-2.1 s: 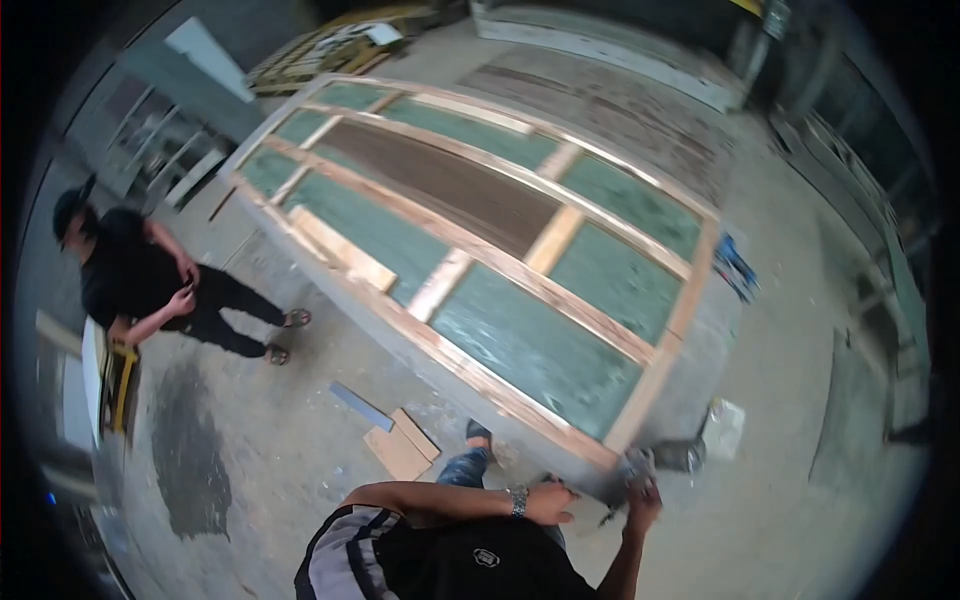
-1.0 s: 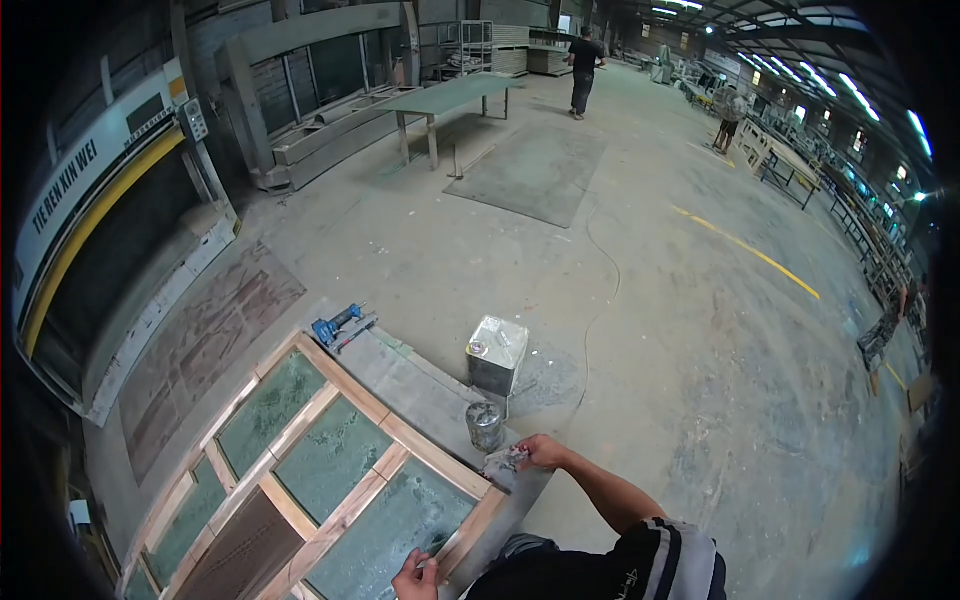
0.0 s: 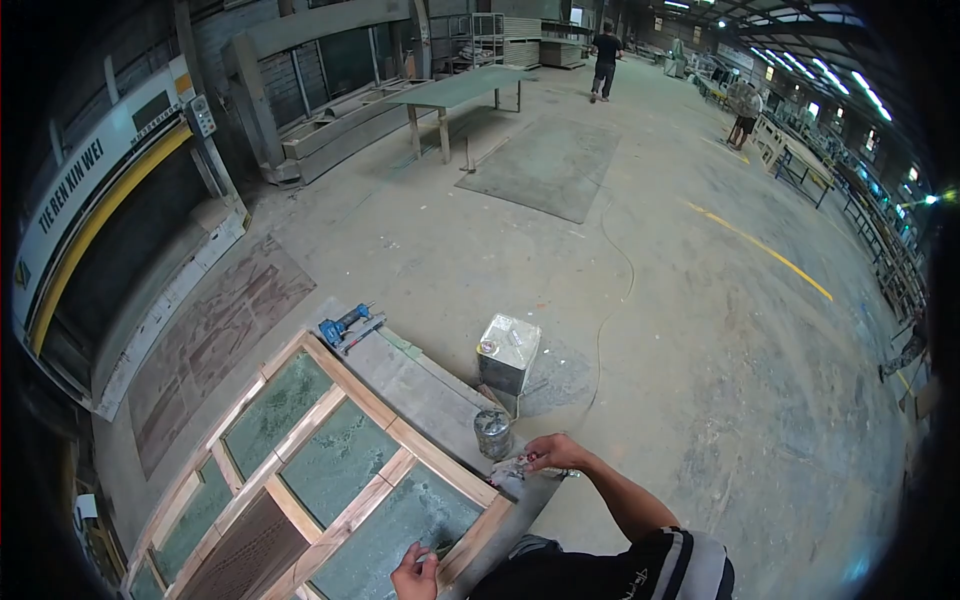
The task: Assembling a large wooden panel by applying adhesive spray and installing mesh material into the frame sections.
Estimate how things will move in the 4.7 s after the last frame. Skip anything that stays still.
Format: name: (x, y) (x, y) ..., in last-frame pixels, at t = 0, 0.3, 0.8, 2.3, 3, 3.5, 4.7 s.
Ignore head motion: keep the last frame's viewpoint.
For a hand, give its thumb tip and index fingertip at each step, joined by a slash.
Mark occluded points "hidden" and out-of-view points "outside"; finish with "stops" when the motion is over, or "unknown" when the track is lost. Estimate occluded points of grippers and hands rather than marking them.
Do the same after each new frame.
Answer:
brown honeycomb paper mesh: (249, 552) (249, 552) (249, 552) (249, 552) (249, 552) (249, 552) (262, 575)
left hand: (430, 558)/(420, 545) (427, 561)/(417, 548) (429, 560)/(418, 548) outside outside outside outside
right hand: (528, 470)/(525, 454) (525, 465)/(526, 448) (534, 450)/(536, 441) (530, 376)/(522, 372) (411, 523)/(416, 517) (338, 575)/(332, 571) (270, 595)/(270, 588)

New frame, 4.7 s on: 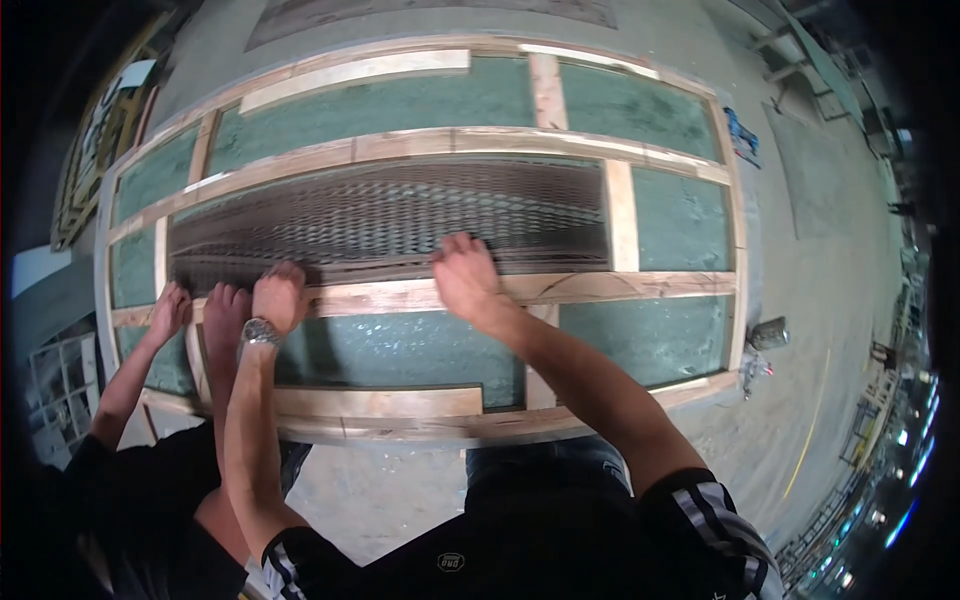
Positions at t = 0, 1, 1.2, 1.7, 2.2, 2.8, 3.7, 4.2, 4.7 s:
left hand: (303, 295)/(297, 283) (297, 294)/(294, 288) (291, 306)/(289, 297) (315, 308)/(311, 267) (329, 296)/(323, 265) (335, 291)/(328, 273) (512, 160)/(508, 160) (512, 188)/(502, 179) (514, 201)/(506, 181)
right hand: (443, 273)/(444, 261) (452, 304)/(452, 287) (448, 321)/(444, 299) (463, 304)/(458, 265) (472, 283)/(469, 261) (484, 280)/(478, 262) (476, 278)/(477, 265) (477, 278)/(476, 268) (490, 285)/(485, 266)

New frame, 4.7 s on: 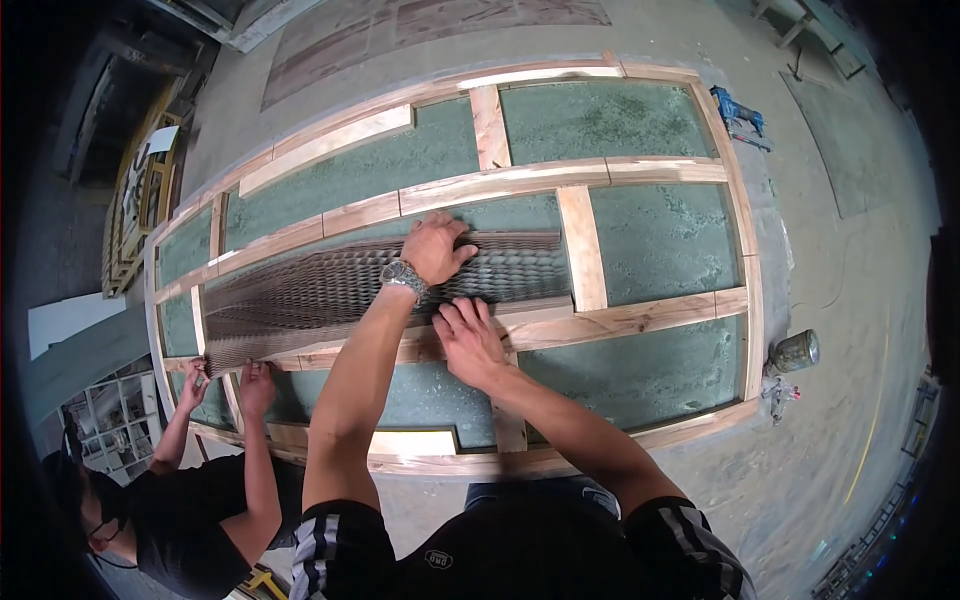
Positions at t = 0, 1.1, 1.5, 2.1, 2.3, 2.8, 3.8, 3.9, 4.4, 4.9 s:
brown honeycomb paper mesh: (372, 289) (326, 304) (310, 312) (309, 314) (318, 322) (306, 321) (332, 469) (325, 470) (311, 466) (284, 454)
left hand: (470, 250)/(462, 231) (353, 355)/(354, 354) (352, 322)/(334, 311) (375, 320)/(372, 270) (361, 319)/(360, 290) (267, 322)/(265, 310) (265, 439)/(257, 426) (268, 435)/(261, 420) (267, 434)/(264, 437) (264, 429)/(270, 430)
right hand: (449, 337)/(443, 319) (499, 311)/(470, 237) (508, 299)/(476, 243) (514, 292)/(509, 270) (517, 294)/(510, 270) (582, 287)/(568, 259) (543, 442)/(551, 433) (521, 455)/(530, 444) (517, 454)/(507, 425) (399, 477)/(370, 461)

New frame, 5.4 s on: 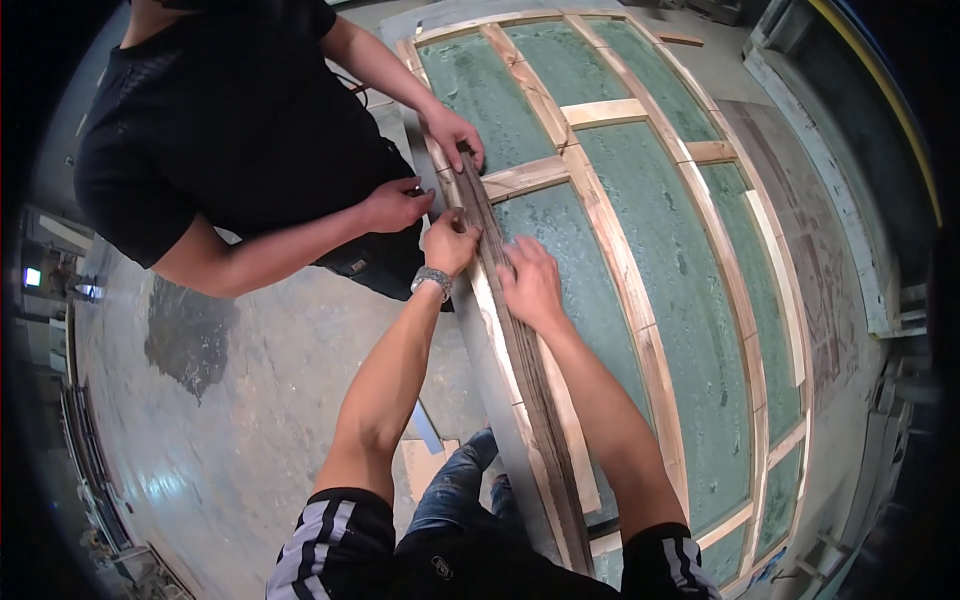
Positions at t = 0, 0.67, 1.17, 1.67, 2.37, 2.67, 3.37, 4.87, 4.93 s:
brown honeycomb paper mesh: (519, 345) (534, 338) (522, 330) (523, 330) (518, 392) (525, 413) (521, 371) stops
left hand: (478, 225)/(461, 210) (502, 231)/(489, 241) (500, 225)/(493, 223) (435, 291)/(439, 285) (498, 344)/(490, 319) (538, 484)/(538, 453) (551, 569)/(556, 551) (561, 522)/(545, 492) (553, 523)/(538, 494)
right hand: (501, 264)/(502, 241) (498, 214)/(500, 212) (501, 218)/(494, 212) (498, 213)/(507, 199) (642, 599)/(646, 597) outside outside outside outside

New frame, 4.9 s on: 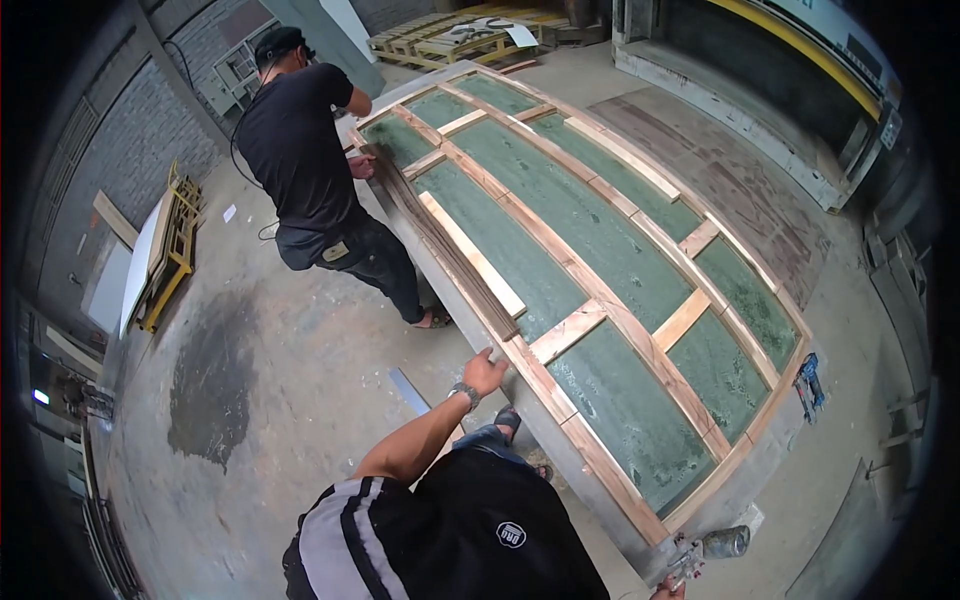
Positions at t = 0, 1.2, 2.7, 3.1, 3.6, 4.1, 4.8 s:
spray gun with metal cup: (705, 550) (732, 451) (562, 249) (610, 270) (620, 281) (615, 285) (608, 288)
thin air hose: hidden hidden (578, 507) (567, 559) (556, 588) (556, 589) (574, 592)
left hand: (507, 361)/(491, 350) (699, 495)/(693, 444) (564, 282)/(557, 290) (597, 308)/(595, 313) (606, 327)/(604, 337) (601, 331)/(602, 337) (592, 338)/(593, 343)
right hand: (669, 578)/(674, 579) (681, 483)/(686, 483) (648, 591)/(652, 587) outside outside outside outside

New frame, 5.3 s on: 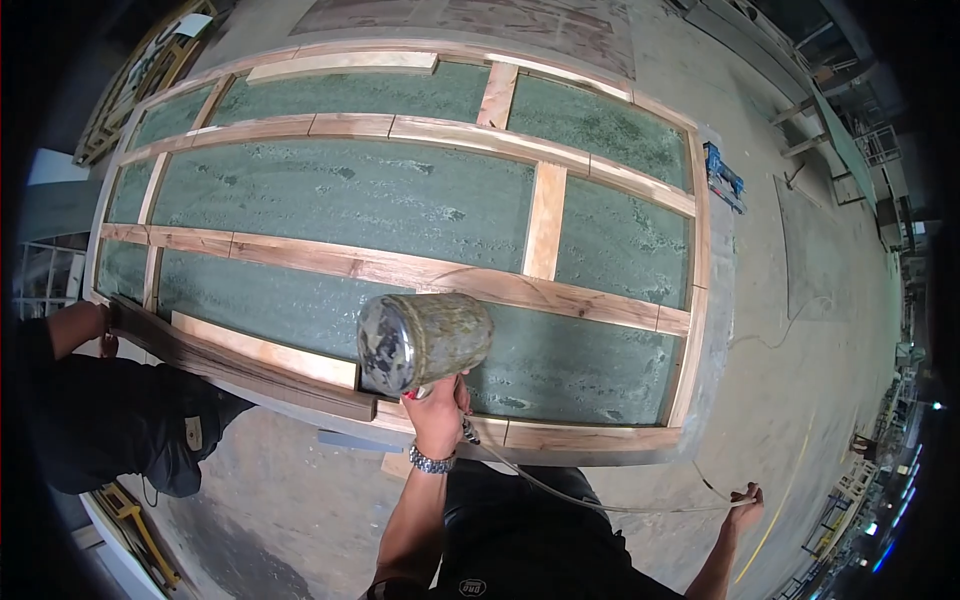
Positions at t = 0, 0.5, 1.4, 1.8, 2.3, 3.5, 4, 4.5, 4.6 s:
spray gun with metal cup: (426, 352) (387, 356) (279, 318) (233, 304) (194, 288) (134, 285) (172, 196) (253, 149) (312, 135)
thin air hose: (622, 508) (628, 496) (637, 488) (622, 470) (559, 427) (416, 347) (560, 433) (450, 488) (425, 526)
left hand: (450, 363)/(455, 364) (415, 362)/(422, 362) (305, 324)/(311, 324) (256, 305)/(265, 309) (213, 285)/(221, 289) (150, 278)/(156, 283) (181, 232)/(199, 234) (217, 201)/(215, 201) (294, 163)/(300, 151)
right hand: (756, 482)/(748, 485) (761, 476)/(753, 477) (826, 420)/(823, 404) (835, 405)/(832, 388) (819, 381)/(805, 367) (705, 319)/(706, 325) (689, 396)/(703, 383) (698, 484)/(699, 476) (705, 501)/(703, 488)

